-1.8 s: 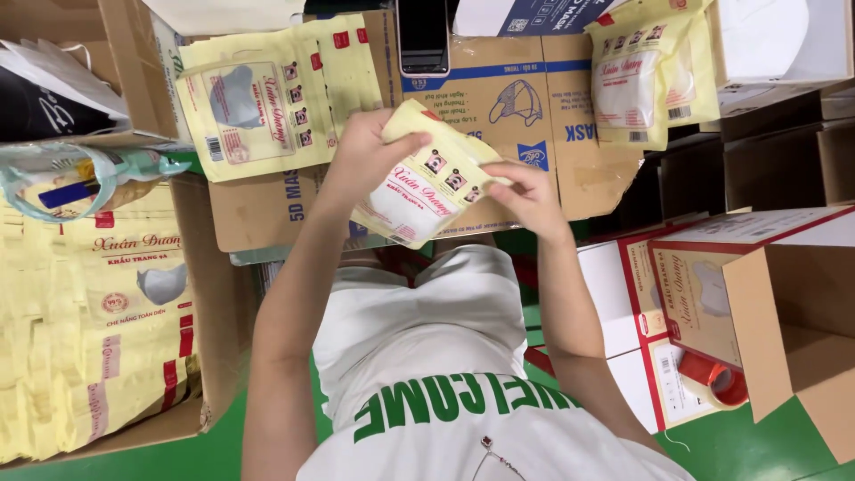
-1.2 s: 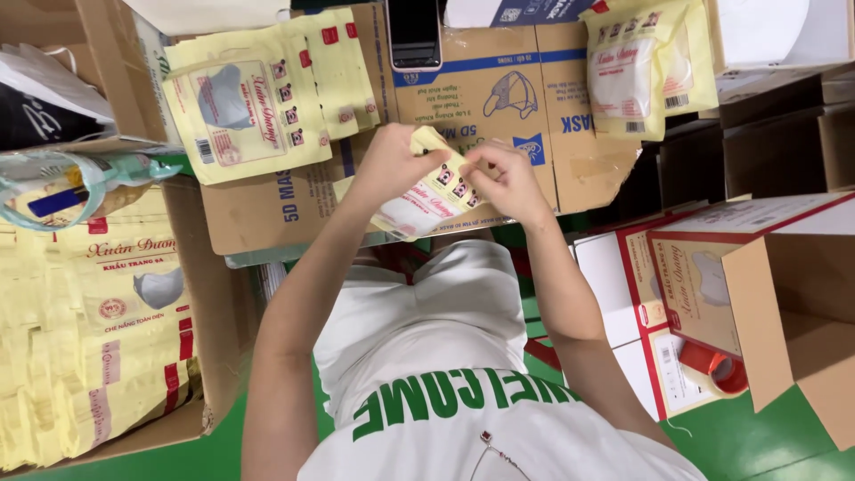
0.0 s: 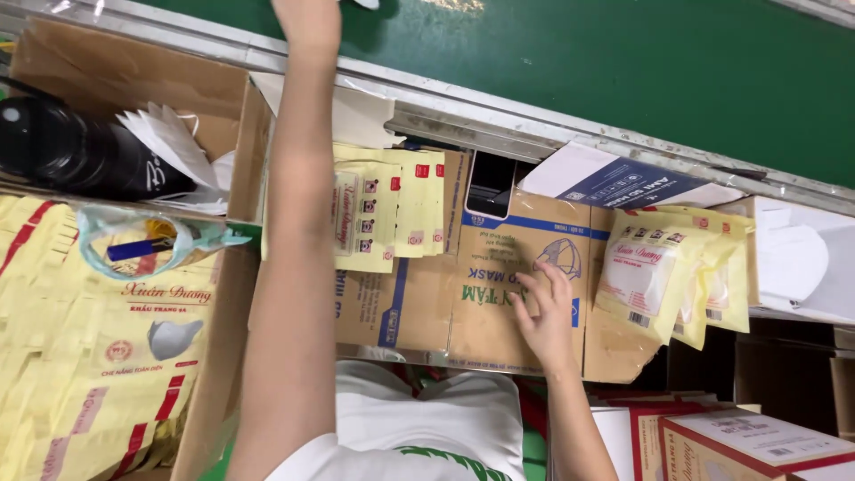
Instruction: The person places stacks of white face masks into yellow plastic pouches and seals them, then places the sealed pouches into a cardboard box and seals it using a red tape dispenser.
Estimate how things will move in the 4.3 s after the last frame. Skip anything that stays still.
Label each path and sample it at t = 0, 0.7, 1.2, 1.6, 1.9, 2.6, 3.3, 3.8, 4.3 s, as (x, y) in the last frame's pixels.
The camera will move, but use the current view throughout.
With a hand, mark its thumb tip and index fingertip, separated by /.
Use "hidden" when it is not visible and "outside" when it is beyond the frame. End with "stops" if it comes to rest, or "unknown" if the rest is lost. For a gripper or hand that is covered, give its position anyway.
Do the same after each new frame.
yellow plastic mask pouch: (350, 214) (350, 214) (350, 214) (350, 214) (323, 222) (369, 236) (478, 351) (451, 357) (463, 335)
stack of white face masks: hidden (501, 284) (496, 289) (479, 274) (501, 284) (520, 281) (520, 352) hidden hidden
right hand: (513, 296)/(522, 279) (499, 321)/(538, 277) (473, 333)/(521, 283) (499, 309)/(515, 283) (515, 311)/(526, 297) (534, 302)/(546, 284) (524, 345)/(538, 328) (500, 354)/(495, 336) (510, 341)/(512, 333)

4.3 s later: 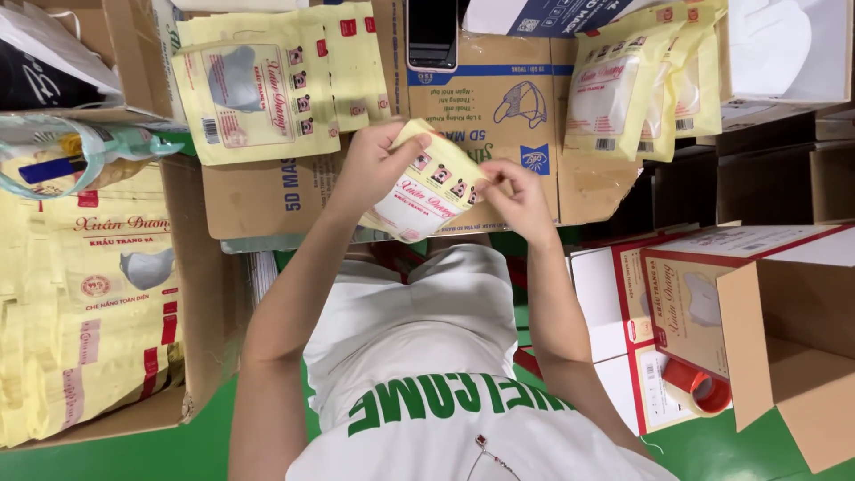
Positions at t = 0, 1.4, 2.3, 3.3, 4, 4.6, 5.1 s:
yellow plastic mask pouch: (425, 184) (587, 83) stops
yellow plastic mask pouch: (254, 96) (254, 96) (254, 96) (254, 96) (254, 96) (221, 83) (247, 110)
stack of white face masks: hidden outside (468, 111) (447, 172) (438, 120) (444, 126) (480, 147)
left hand: (431, 146)/(435, 146) outside (430, 174)/(390, 98) (449, 190)/(432, 121) (437, 155)/(416, 118) (311, 85)/(299, 77) (328, 131)/(326, 124)
right hand: (478, 185)/(479, 177) (469, 149)/(474, 124) (475, 162)/(485, 134) (425, 210)/(475, 125) (457, 160)/(472, 122) (455, 147)/(466, 130) (483, 164)/(497, 144)

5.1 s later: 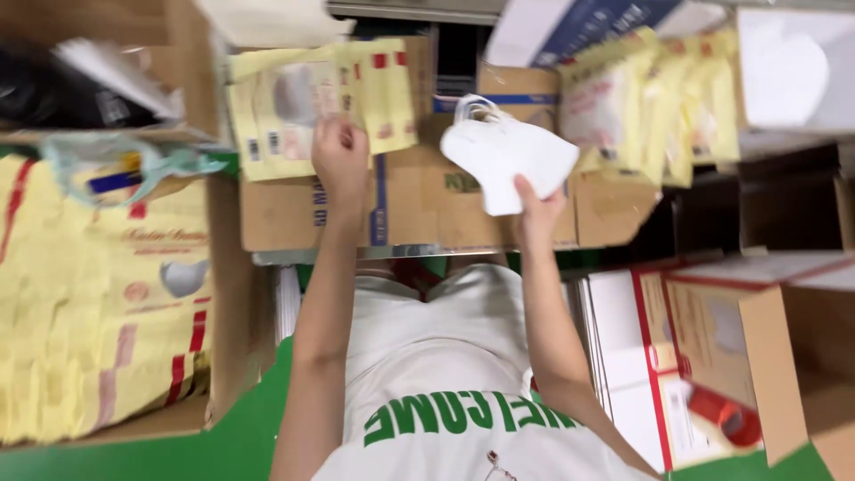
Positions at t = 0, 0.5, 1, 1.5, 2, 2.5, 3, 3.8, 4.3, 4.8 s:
yellow plastic mask pouch: (297, 110) (464, 100) (469, 204) (438, 239) (432, 219) (436, 238) (437, 241) (440, 237) (437, 236) (434, 185)
stack of white face masks: (508, 160) (494, 163) (512, 222) hidden hidden hidden hidden hidden hidden hidden
left hand: (365, 136)/(363, 129) (458, 154)/(459, 139) (469, 201)/(470, 162) (469, 220)/(459, 197) (442, 180)/(440, 182) (463, 209)/(461, 196) (437, 183)/(444, 188) (433, 184)/(443, 183) (417, 174)/(432, 183) (364, 157)/(386, 148)
right hand: (510, 176)/(524, 158) (515, 177)/(536, 153) (522, 217)/(528, 194) (509, 229)/(500, 210) (506, 207)/(512, 184) (471, 212)/(469, 204) (467, 200)/(468, 201) (471, 195)/(478, 198) (473, 194)/(480, 196) (466, 210)/(470, 185)

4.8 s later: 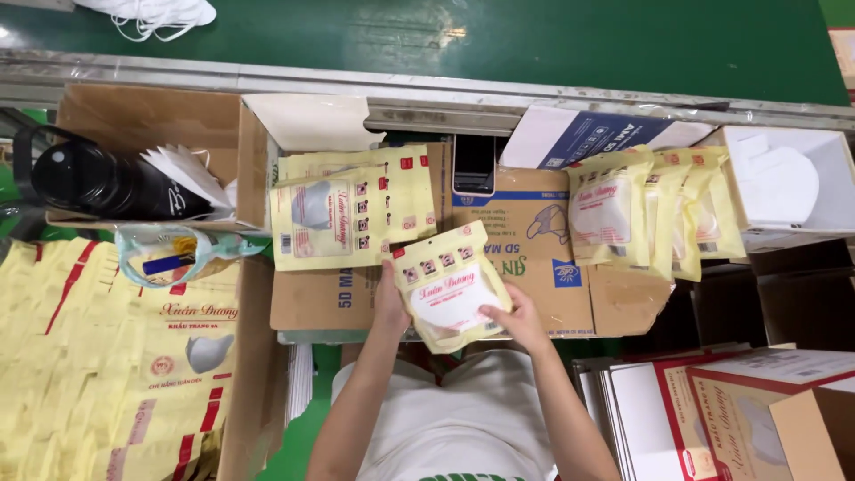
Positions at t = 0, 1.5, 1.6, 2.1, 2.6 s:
yellow plastic mask pouch: (450, 287) (575, 212) (566, 214) (582, 225) (582, 225)
left hand: (386, 264)/(406, 255) (442, 296)/(445, 293) (441, 295)/(445, 291) (447, 297)/(451, 293) (528, 273)/(516, 241)
right hand: (482, 311)/(484, 287) (588, 235)/(604, 212) (584, 240)/(604, 214) (598, 292)/(634, 269) (614, 313)/(651, 293)

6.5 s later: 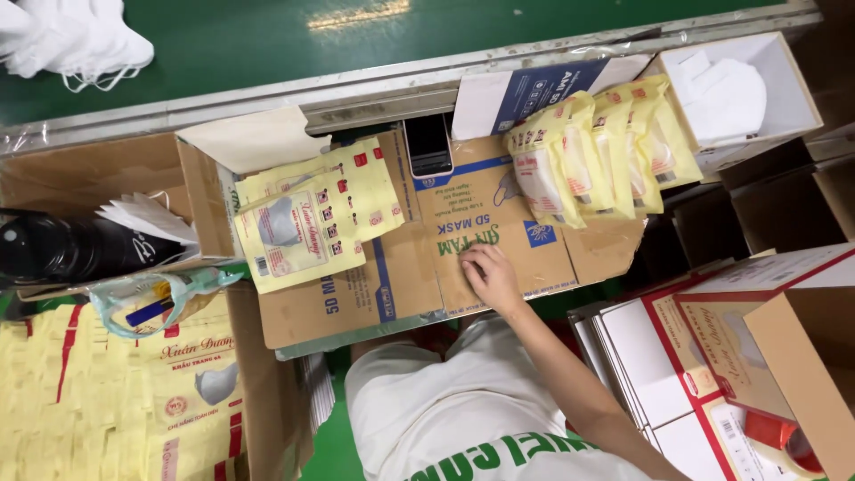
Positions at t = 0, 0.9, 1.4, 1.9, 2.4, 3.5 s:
stack of white face masks: (83, 37) (83, 37) (156, 15) (253, 11) (457, 218) (419, 242)
right hand: (465, 264)/(464, 260) (461, 267)/(460, 260) (456, 262)/(454, 256) (458, 254)/(456, 250) (463, 238)/(475, 202) (426, 270)/(451, 202)

